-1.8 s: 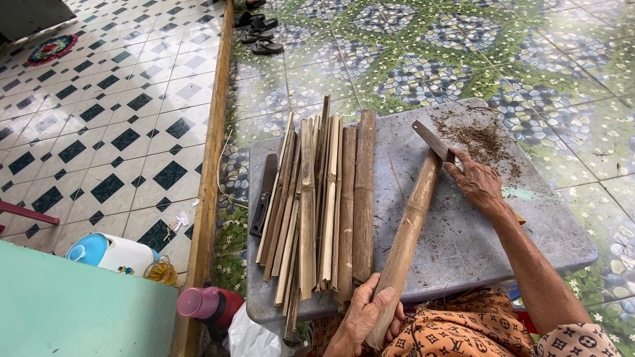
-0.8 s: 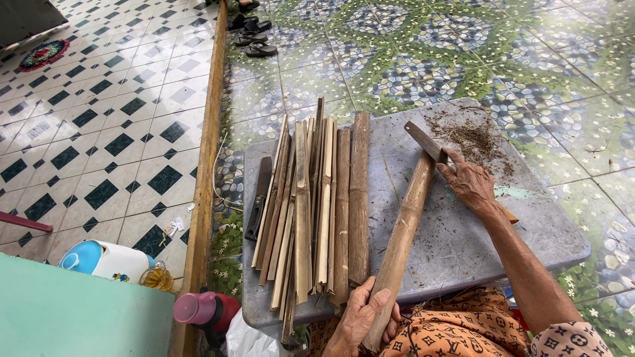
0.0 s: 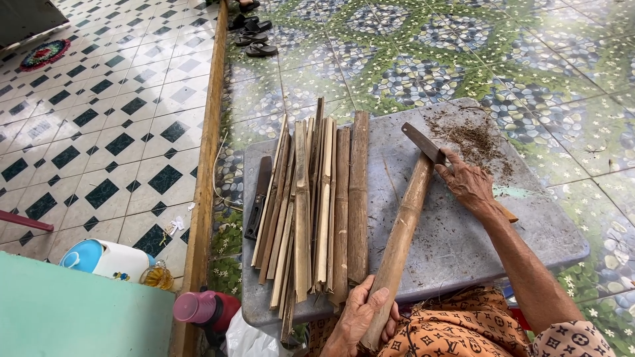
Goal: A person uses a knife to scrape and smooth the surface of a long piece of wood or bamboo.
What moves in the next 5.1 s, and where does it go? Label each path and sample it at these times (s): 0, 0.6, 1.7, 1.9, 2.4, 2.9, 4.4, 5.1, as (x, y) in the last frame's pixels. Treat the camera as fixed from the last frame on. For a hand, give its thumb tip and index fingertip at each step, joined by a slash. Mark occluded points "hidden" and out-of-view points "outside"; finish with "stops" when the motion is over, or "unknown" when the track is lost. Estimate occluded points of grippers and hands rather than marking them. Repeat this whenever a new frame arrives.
left hand: (389, 286)/(392, 280) (388, 287)/(379, 273) (386, 287)/(374, 271) (387, 287)/(375, 271) (388, 285)/(390, 277) stops

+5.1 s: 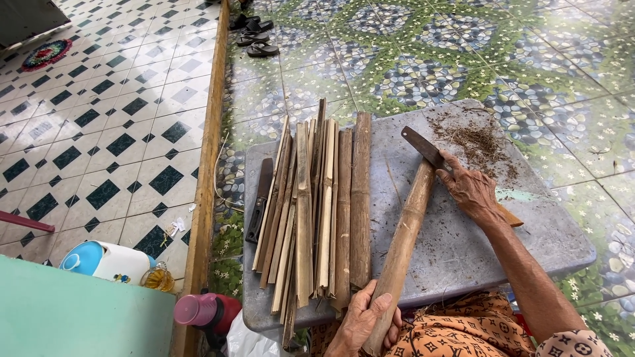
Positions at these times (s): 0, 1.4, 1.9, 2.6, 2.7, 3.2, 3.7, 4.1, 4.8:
wide-bladed knife with wooden handle: (433, 156) (428, 162) (431, 166) (433, 149) (429, 154) (431, 157) (426, 162) (421, 186) (435, 171)
left hand: (392, 291)/(394, 282) (390, 292)/(383, 281) (390, 292)/(395, 286) (390, 293)/(383, 279) (389, 293)/(368, 279) (389, 293)/(383, 279) (389, 293)/(375, 278) (389, 293)/(369, 277) (389, 293)/(367, 278)
right hand: (440, 171)/(442, 151) (439, 177)/(438, 157) (445, 179)/(442, 164) (440, 159)/(443, 147) (441, 167)/(441, 153) (442, 169)/(442, 154) (439, 174)/(437, 159) (437, 200)/(432, 180) (447, 189)/(449, 169)

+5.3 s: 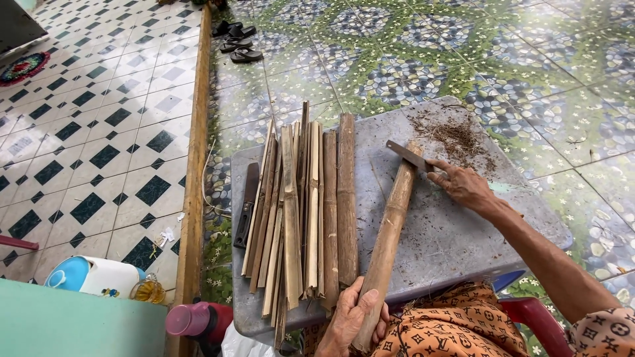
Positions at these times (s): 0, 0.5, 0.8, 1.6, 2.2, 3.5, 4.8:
wide-bladed knife with wooden handle: (419, 163) (431, 158) (421, 163) (408, 177) (410, 176) (417, 161) (409, 189)
left hand: (377, 287)/(377, 275) (378, 295)/(378, 303) (367, 293)/(361, 282) (370, 291)/(377, 286) (372, 289)/(377, 285) (380, 299)/(374, 309) (378, 299)/(378, 304)
right hand: (431, 177)/(430, 161) (440, 163)/(435, 170) (427, 166)/(427, 176) (421, 179)/(415, 184) (421, 181)/(417, 183) (427, 164)/(424, 171) (420, 193)/(417, 204)

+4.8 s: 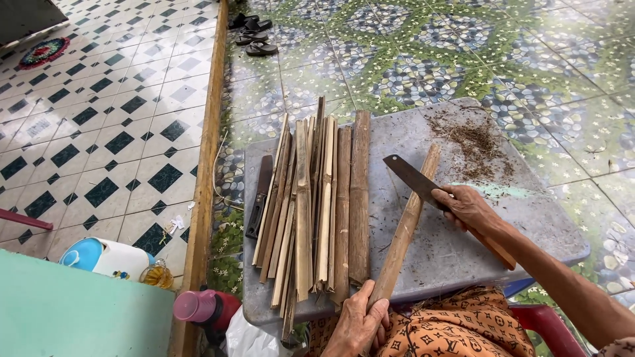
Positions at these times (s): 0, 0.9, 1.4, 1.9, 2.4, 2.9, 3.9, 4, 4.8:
wide-bladed knife with wooden handle: (425, 188) (426, 196) (417, 202) (420, 205) (423, 203) (463, 190) (445, 179) (438, 189) (452, 183)
left hand: (390, 296)/(389, 301) (391, 295)/(391, 297) (389, 295)/(389, 297) (386, 303)/(375, 274) (381, 313)/(370, 273) (392, 326)/(379, 279) (385, 318)/(371, 276) stops
right hand: (436, 193)/(432, 204) (438, 199)/(438, 213) (431, 205)/(435, 220) (434, 207)/(431, 216) (439, 206)/(442, 218) (480, 199)/(472, 205) (460, 184)/(455, 186) (452, 193)/(450, 189) (464, 187)/(464, 194)

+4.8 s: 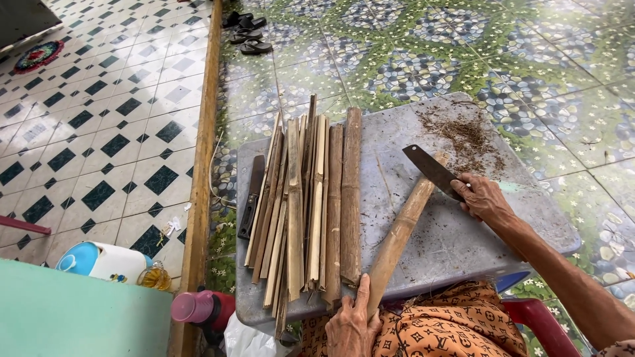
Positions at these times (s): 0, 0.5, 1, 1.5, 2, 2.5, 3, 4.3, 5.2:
wide-bladed knife with wooden handle: (443, 179) (429, 192) (438, 185) stops
right hand: (454, 183)/(455, 190) (447, 198)/(442, 198) (453, 188)/(453, 198) stops

